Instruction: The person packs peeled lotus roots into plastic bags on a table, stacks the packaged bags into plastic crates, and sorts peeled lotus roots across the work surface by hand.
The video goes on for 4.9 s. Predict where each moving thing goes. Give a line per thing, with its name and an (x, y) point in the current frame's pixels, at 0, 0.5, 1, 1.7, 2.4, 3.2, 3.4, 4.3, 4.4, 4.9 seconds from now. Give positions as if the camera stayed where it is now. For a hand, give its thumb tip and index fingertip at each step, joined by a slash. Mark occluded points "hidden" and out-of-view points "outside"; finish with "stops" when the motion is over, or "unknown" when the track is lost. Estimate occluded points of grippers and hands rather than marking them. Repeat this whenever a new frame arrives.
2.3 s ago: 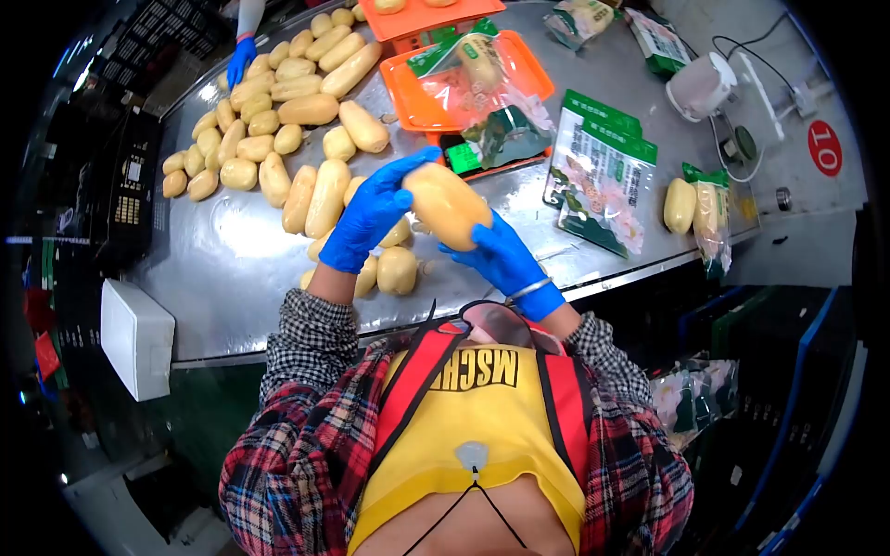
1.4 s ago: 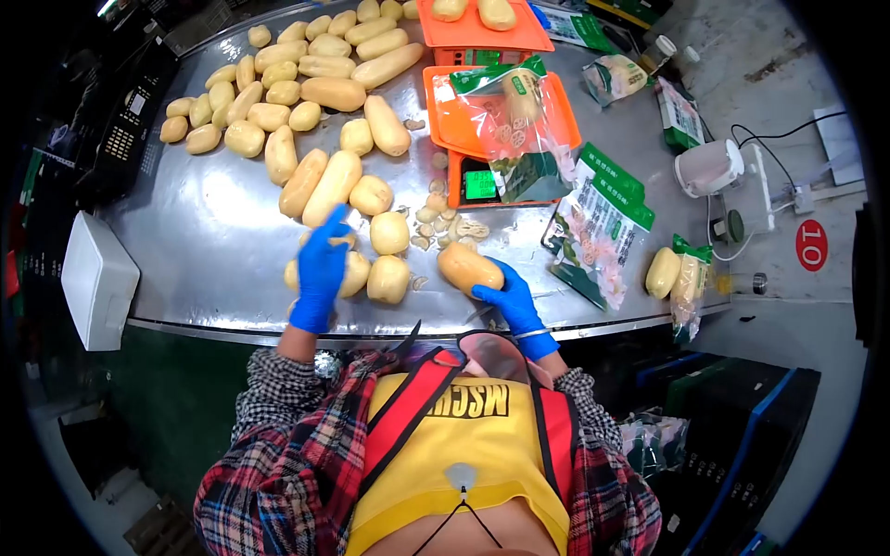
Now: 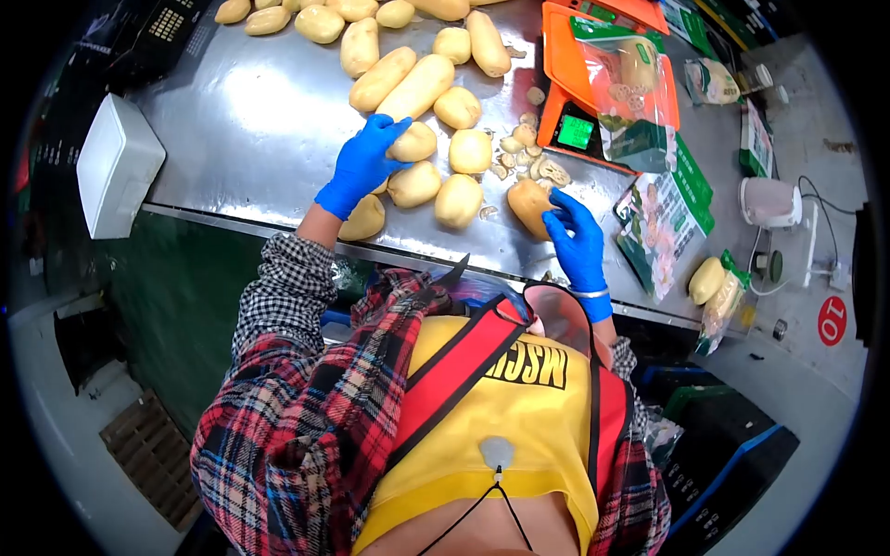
pale oval peeled lotus root: (410, 142) (521, 180) (599, 205) (618, 204) (619, 206) (578, 212) (577, 215) (634, 179) (629, 168) (622, 86)
green and clear bag with lotus root: (630, 95) (630, 95) (630, 95) (630, 95) (630, 95) (630, 95) (630, 95) (630, 95) (615, 77) (618, 77)
left hand: (408, 161)/(405, 120) (492, 150)/(496, 139) (522, 119)/(525, 162) (522, 135)/(527, 149) (508, 144)/(516, 156) (350, 106)/(361, 111) (344, 106)/(354, 110) (544, 126)/(546, 141) (586, 123)/(585, 146) (599, 124)/(588, 148)
right hand: (545, 218)/(555, 192) (546, 201)/(536, 154) (626, 222)/(589, 196) (600, 227)/(634, 207) (598, 229)/(644, 210) (564, 232)/(598, 208) (564, 234)/(595, 213) (648, 186)/(642, 171) (639, 166)/(640, 155) (613, 117)/(623, 114)

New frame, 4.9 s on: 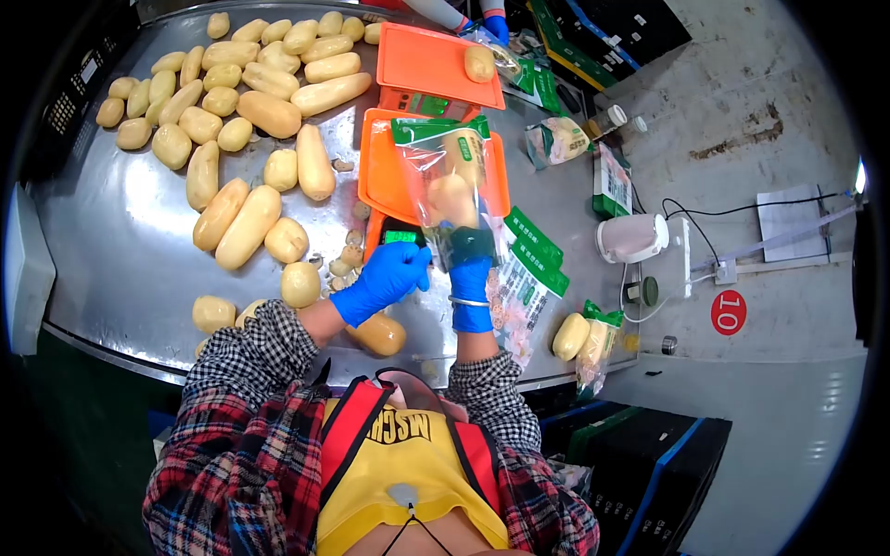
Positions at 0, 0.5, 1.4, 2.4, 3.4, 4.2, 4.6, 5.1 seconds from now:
orange-tinted peeled lotus root: (377, 332) (377, 332) (377, 332) (377, 332) (425, 326) (526, 385) (522, 345) (526, 356)
pale oval peeled lotus root: (452, 199) (436, 183) (456, 227) hidden hidden hidden hidden hidden
green and clear bag with lotus root: (451, 188) (451, 194) (441, 186) (604, 298) (591, 291) stops
green and clear plastic bag: (524, 295) (524, 295) (524, 295) (524, 295) (524, 295) (507, 291) (510, 285) (505, 284)
left hand: (428, 247)/(422, 268) (438, 256)/(437, 274) (481, 266)/(475, 276) (162, 285)/(156, 261) (336, 287)/(338, 281) (475, 330)/(475, 327) (492, 321)/(488, 315) (489, 326)/(488, 325)
right hand: (446, 229)/(455, 224) (438, 205)/(454, 177) (539, 219)/(525, 217) (596, 313)/(613, 314) (414, 337)/(441, 314) (529, 398)/(520, 375) (516, 361)/(528, 337) (524, 373)/(524, 352)

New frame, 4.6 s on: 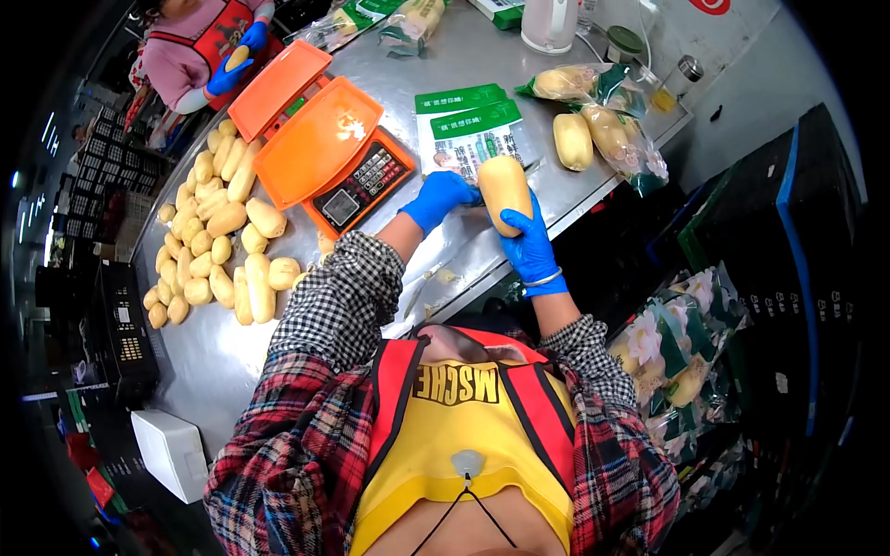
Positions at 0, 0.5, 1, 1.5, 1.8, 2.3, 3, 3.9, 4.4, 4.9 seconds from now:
orange-tinted peeled lotus root: (505, 193) (521, 199) (507, 230) (414, 146) (352, 132) (324, 124) (344, 110) stops
green and clear plastic bag: (477, 150) (471, 153) (499, 152) (406, 125) (345, 135) (313, 146) (320, 157) (291, 161) stops
short peeled lotus root: (335, 318) (335, 318) (335, 318) (335, 318) (335, 318) (335, 318) (335, 318) (345, 321) (293, 171) (285, 184)
small stubby peeled lotus root: (274, 381) (274, 381) (274, 381) (274, 381) (274, 381) (274, 381) (274, 381) (290, 352) (296, 347) (298, 347)
left hand: (478, 196)/(474, 193) (483, 201)/(481, 201) (496, 204)/(495, 198) (448, 181)/(445, 174) (341, 178)/(323, 154) (359, 203)/(334, 161) (255, 377)/(247, 376) (325, 353)/(274, 346) stops
right hand: (509, 213)/(514, 180) (527, 219)/(523, 196) (511, 223)/(512, 208) (467, 149)/(448, 139) (381, 132)/(368, 131) (340, 138)/(340, 130) (398, 164)/(397, 154) (359, 338)/(329, 301) (298, 200)/(302, 140) (287, 168)/(263, 130)

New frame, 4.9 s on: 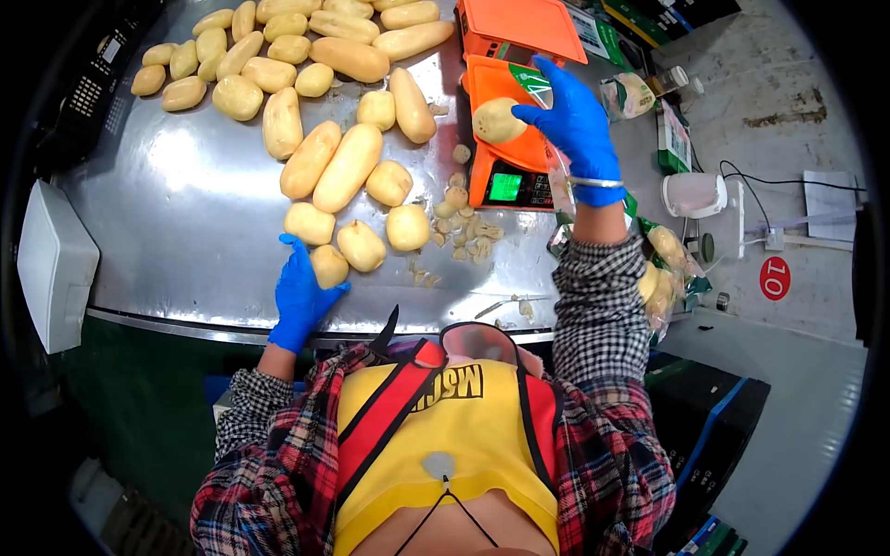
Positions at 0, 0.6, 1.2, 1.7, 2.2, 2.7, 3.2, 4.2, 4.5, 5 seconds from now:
short peeled lotus root: (498, 121) (517, 134) (455, 181) (451, 174) (435, 167) stops
thick pale peeled lotus root: (238, 97) (238, 97) (238, 85) (239, 126) (447, 211) (493, 243) (414, 218) (387, 203) (391, 204) (378, 192)
yellowish oval peeled lotus root: (285, 26) (285, 26) (285, 26) (285, 26) (285, 26) (285, 26) (285, 26) (281, 1) outside (465, 192)
small stubby peeled lotus root: (328, 265) (348, 283) (348, 283) (348, 283) (348, 283) (348, 283) (348, 283) (348, 283) (348, 283) hidden
left hand: (347, 286)/(290, 234) (273, 250)/(243, 218) (270, 96)/(208, 82) (211, 111)/(252, 104) (415, 150)/(421, 157) (461, 186)/(470, 155) (326, 84)/(320, 89) (285, 16)/(267, 10) outside (445, 140)/(483, 172)
right hand: (520, 114)/(542, 63) (527, 143)/(508, 99) (441, 204)/(464, 165) (436, 182)/(451, 146) (478, 237)/(476, 195) (510, 270)/(499, 236) (435, 239)/(433, 215) (411, 195)/(429, 178) (417, 193)/(434, 176) (469, 230)/(519, 164)

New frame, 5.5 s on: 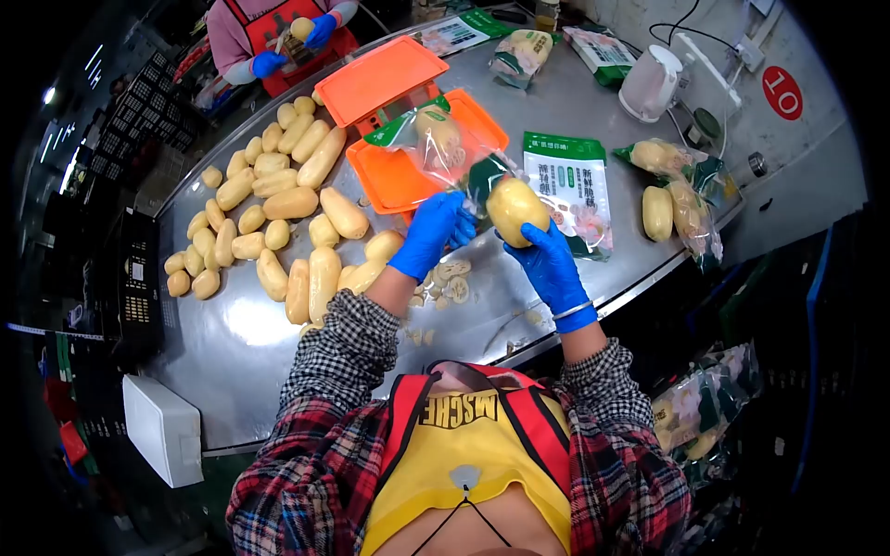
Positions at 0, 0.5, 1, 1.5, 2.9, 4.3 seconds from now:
orange-tinted peeled lotus root: (437, 136) (437, 124) (419, 131) (411, 131) hidden hidden
green and clear plastic bag: (449, 149) (444, 155) (430, 169) (417, 168) (615, 244) (641, 143)
green and clear plastic bag: (569, 192) (569, 192) (569, 192) (569, 192) (569, 192) (545, 191)
thick pale peeled lotus root: (362, 277) (362, 277) (362, 277) (362, 277) (362, 277) (384, 287)
yellowish oval peeled lotus root: (516, 211) (450, 168) (415, 162) (389, 155) hidden hidden
left hand: (459, 192)/(471, 214) (438, 189)/(442, 207) (425, 217)/(432, 227) (423, 215)/(430, 230) (633, 235)/(634, 249) (368, 286)/(383, 275)
right hand: (526, 228)/(523, 204) (466, 196)/(462, 181) (425, 188)/(424, 163) (398, 178)/(392, 154) (589, 282)/(605, 244) (551, 234)/(550, 216)

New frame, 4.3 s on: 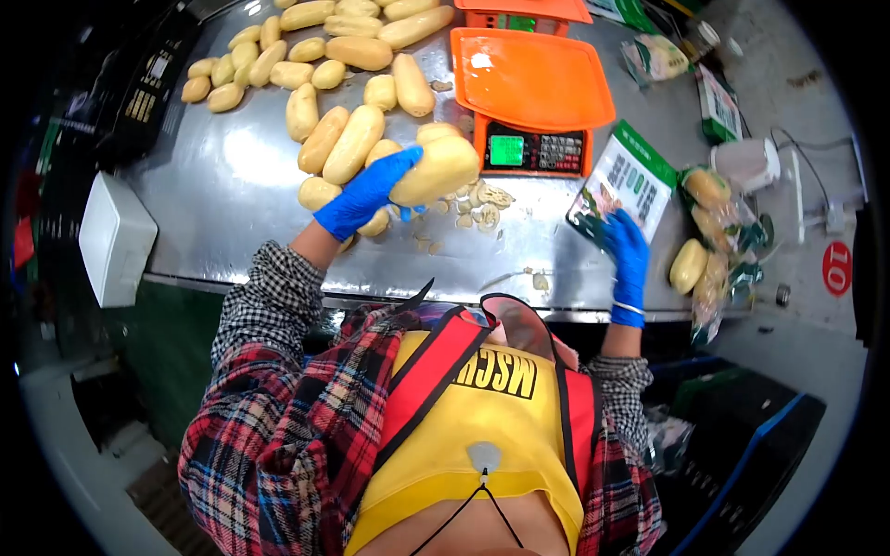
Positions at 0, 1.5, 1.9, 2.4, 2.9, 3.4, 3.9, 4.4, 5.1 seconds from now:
green and clear plastic bag: (624, 188) (634, 196) (641, 207) (618, 219) (665, 250) (663, 205) (594, 125) (549, 100) (567, 111)
thick pale peeled lotus root: (434, 171) (671, 278) (665, 275) (658, 292) (637, 322) (653, 224) (593, 128) (549, 80) (559, 83)
left hand: (420, 158)/(435, 160) (624, 235)/(616, 230) (641, 238)/(635, 235) (620, 278)/(617, 278) (643, 298)/(644, 290) (661, 284)/(660, 278) (558, 185)/(572, 125) (549, 175)/(574, 123) (328, 207)/(325, 183)
right hand: (613, 229)/(617, 213) (659, 294)/(675, 274) (644, 289)/(684, 279) (651, 308)/(654, 296) (629, 319)/(642, 314) (656, 263)/(645, 248) (606, 153)/(598, 144) (564, 112)/(565, 104) (556, 137)/(557, 124)

